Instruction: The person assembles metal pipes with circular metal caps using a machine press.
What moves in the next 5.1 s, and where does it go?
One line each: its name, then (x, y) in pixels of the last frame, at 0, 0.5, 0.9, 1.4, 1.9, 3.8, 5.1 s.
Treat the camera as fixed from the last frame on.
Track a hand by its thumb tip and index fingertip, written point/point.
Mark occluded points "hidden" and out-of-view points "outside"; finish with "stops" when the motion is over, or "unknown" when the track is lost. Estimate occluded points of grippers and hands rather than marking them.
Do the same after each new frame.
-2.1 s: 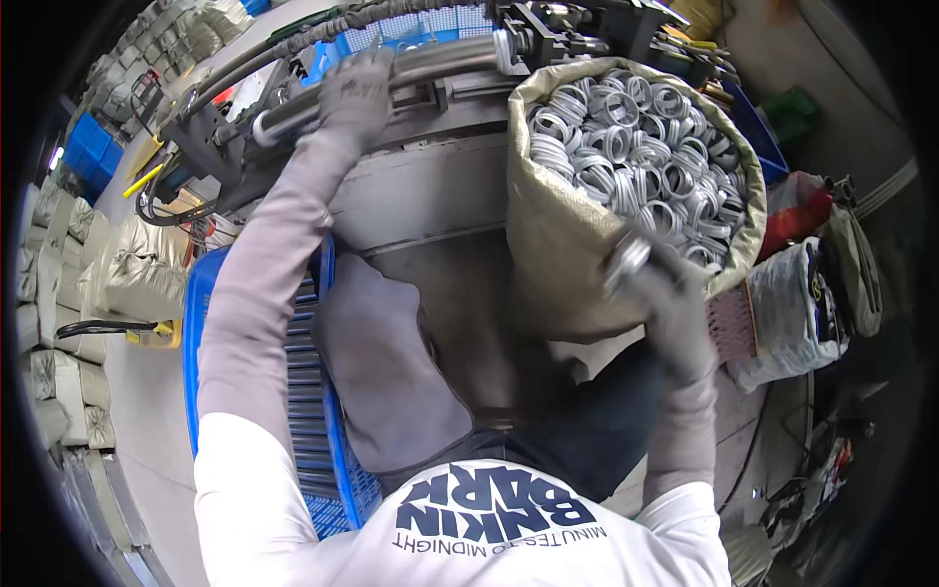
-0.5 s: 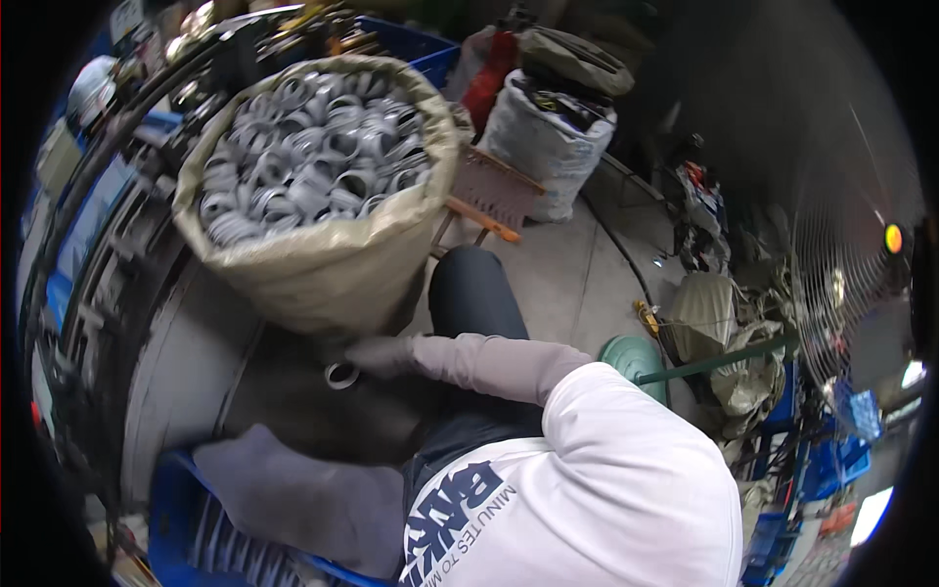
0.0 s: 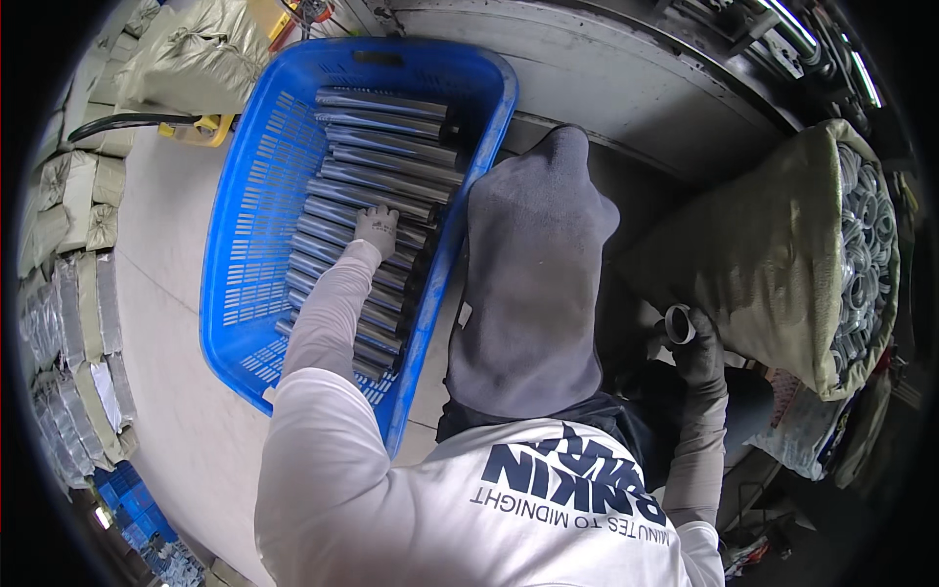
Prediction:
shiny metal pipe: (374, 225) (376, 204) (373, 210) (505, 191) (632, 299) (629, 69) (647, 256)
circular metal cap: (679, 324) (671, 315) (680, 315) (705, 299) (711, 316) (612, 267) hidden
left hand: (387, 232)/(392, 215) (375, 212)/(383, 193) (391, 215)/(397, 203) (507, 221)/(526, 148) (633, 319)/(676, 275) (658, 71)/(649, 1) (639, 293)/(651, 241)
right hand: (691, 315)/(668, 310) (658, 312)/(658, 292) (686, 307)/(672, 299) (731, 282)/(705, 275) (710, 305)/(716, 284) (694, 294)/(665, 265) (836, 287)/(841, 281)

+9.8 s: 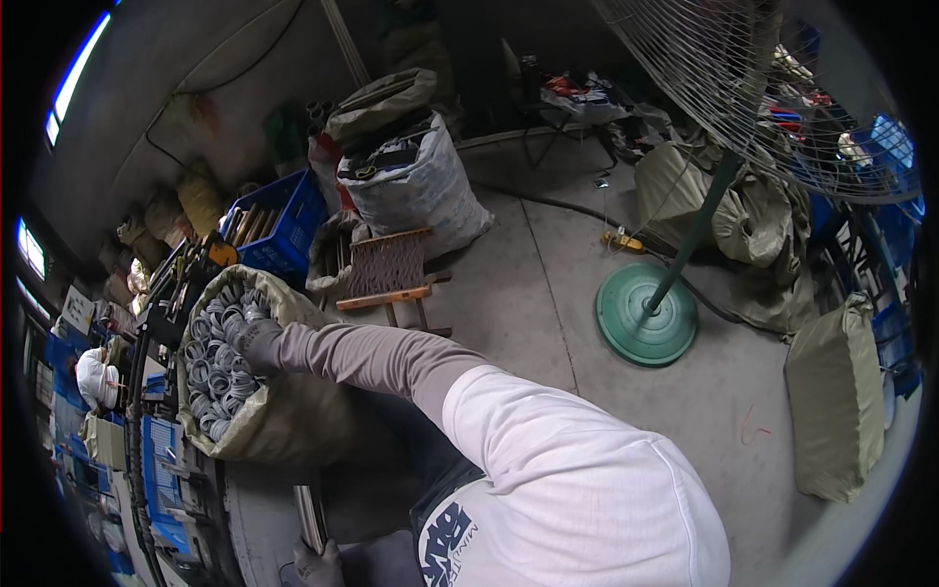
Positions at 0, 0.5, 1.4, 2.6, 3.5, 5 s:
shiny metal pipe: (314, 540) (315, 541) (315, 541) (315, 547) (314, 559) (323, 562)
circular metal cap: hidden hidden hidden (278, 434) (289, 462) (318, 475)
right hand: (244, 367)/(239, 343) (240, 381)/(235, 368) (247, 376)/(244, 362) (259, 414)/(262, 442) (277, 451)/(287, 466) (300, 459)/(309, 478)

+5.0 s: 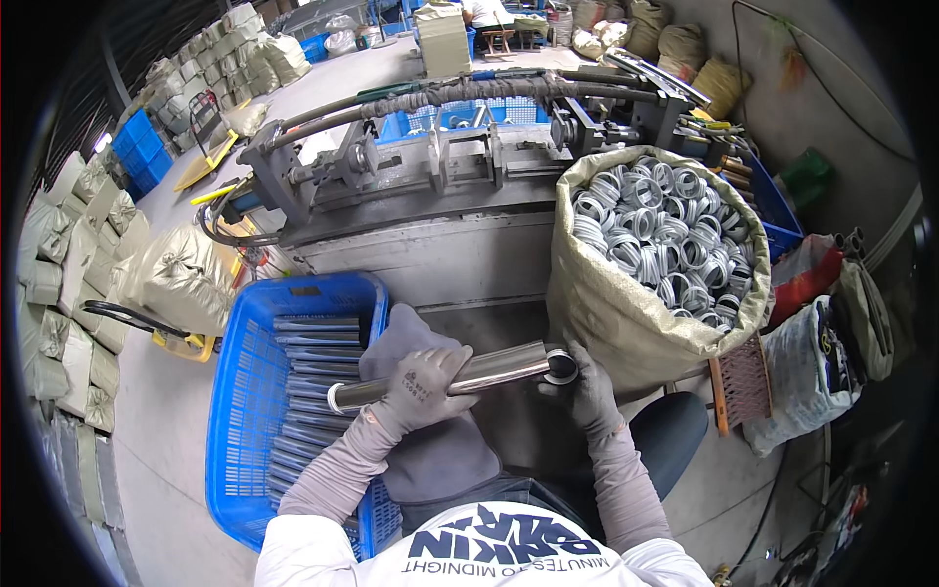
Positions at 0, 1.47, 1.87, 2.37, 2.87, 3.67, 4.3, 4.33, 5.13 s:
shiny metal pipe: (445, 377) (438, 381) (445, 381) (444, 377) (446, 378) (439, 375) (464, 374) (462, 373) (444, 376)
circular metal cap: (336, 398) (333, 400) (338, 396) (337, 396) (338, 395) (348, 384) (357, 374) (353, 377) (341, 393)
circular metal cap: (559, 367) (753, 528) hidden hidden hidden (825, 456) (804, 478) (788, 458) (589, 332)
left hand: (470, 395)/(468, 357) (472, 396)/(468, 354) (480, 400)/(475, 354) (482, 398)/(475, 357) (482, 398)/(477, 355) (448, 393)/(456, 349) (488, 400)/(497, 353) (485, 400)/(492, 354) (462, 397)/(463, 352)
right hand: (577, 347)/(550, 351) (762, 464)/(740, 476) (732, 449)/(702, 458) (689, 418)/(661, 437) (687, 402)/(662, 426) (855, 482)/(849, 436) (824, 478)/(818, 455) (810, 461)/(797, 437) (613, 307)/(572, 303)

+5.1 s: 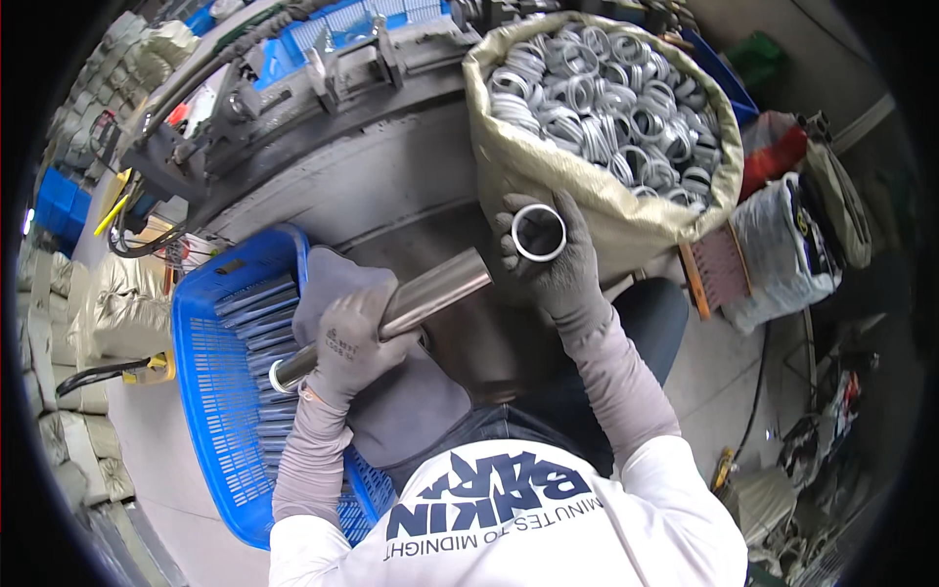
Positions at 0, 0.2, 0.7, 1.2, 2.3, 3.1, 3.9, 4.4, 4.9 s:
shiny metal pipe: (381, 320) (393, 318) (406, 316) (380, 324) (383, 326) (384, 328) (378, 323) (333, 67) (357, 37)
circular metal cap: (279, 376) (283, 373) (285, 371) (279, 373) (280, 351) (295, 357) (273, 350) (218, 138) (254, 89)
circular metal cap: (538, 232) (540, 240) (496, 269) (492, 276) (527, 277) (517, 280) (519, 277) (460, 23) (459, 12)
left hand: (409, 338)/(396, 286) (412, 333)/(401, 285) (416, 334)/(407, 285) (427, 340)/(412, 289) (422, 337)/(417, 288) (282, 330)/(302, 333) (407, 335)/(388, 280) (338, 83)/(342, 46) (354, 47)/(362, 26)
right hand: (562, 198)/(510, 201) (561, 203)/(509, 207) (492, 244)/(470, 252) (490, 251)/(474, 256) (514, 277)/(508, 256) (513, 259)/(501, 260) (519, 253)/(507, 253) (513, 280)/(506, 268) (502, 303)/(501, 290)

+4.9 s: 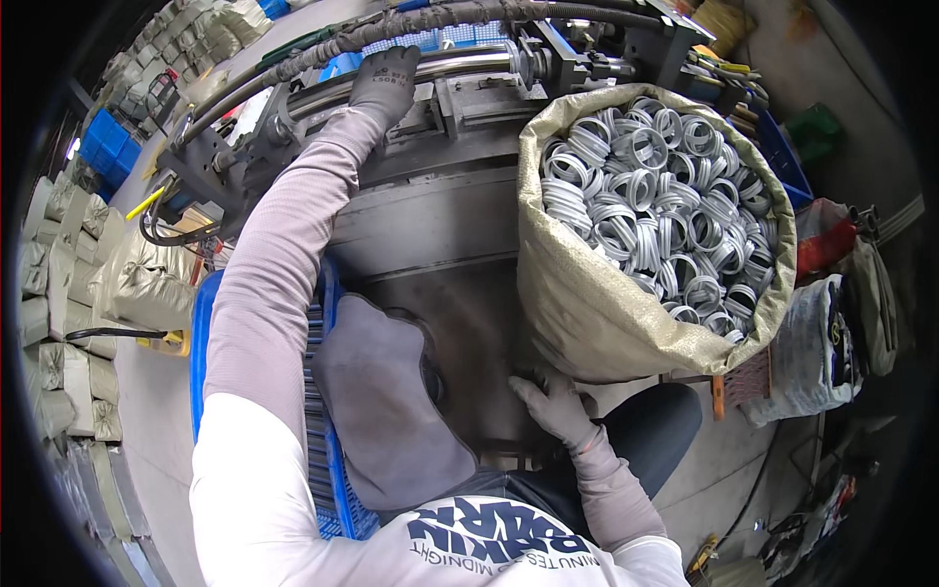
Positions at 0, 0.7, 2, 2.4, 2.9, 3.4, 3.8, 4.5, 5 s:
shiny metal pipe: (402, 73) (384, 97) stops
shiny metal pipe: hidden hidden (323, 420) (291, 401) (395, 404) (416, 397) (411, 396) (389, 336) (363, 337)
circular metal cap: hidden hidden (540, 403) (520, 381) (517, 362) (530, 385) (533, 385) (538, 370) hidden
left hand: (400, 82)/(410, 59) (334, 281)/(320, 251) (334, 424)/(335, 406) (297, 412)/(285, 395) (410, 418)/(421, 371) (436, 413)/(448, 364) (445, 413)/(453, 364) (325, 336)/(352, 295) (389, 362)/(372, 323)
right hand: (514, 383)/(516, 367) (625, 232)/(634, 214) (549, 387)/(534, 392) (533, 350)/(491, 357) (532, 355)/(513, 352) (538, 360)/(511, 347) (533, 359)/(513, 354) (548, 341)/(527, 333) (669, 262)/(703, 241)

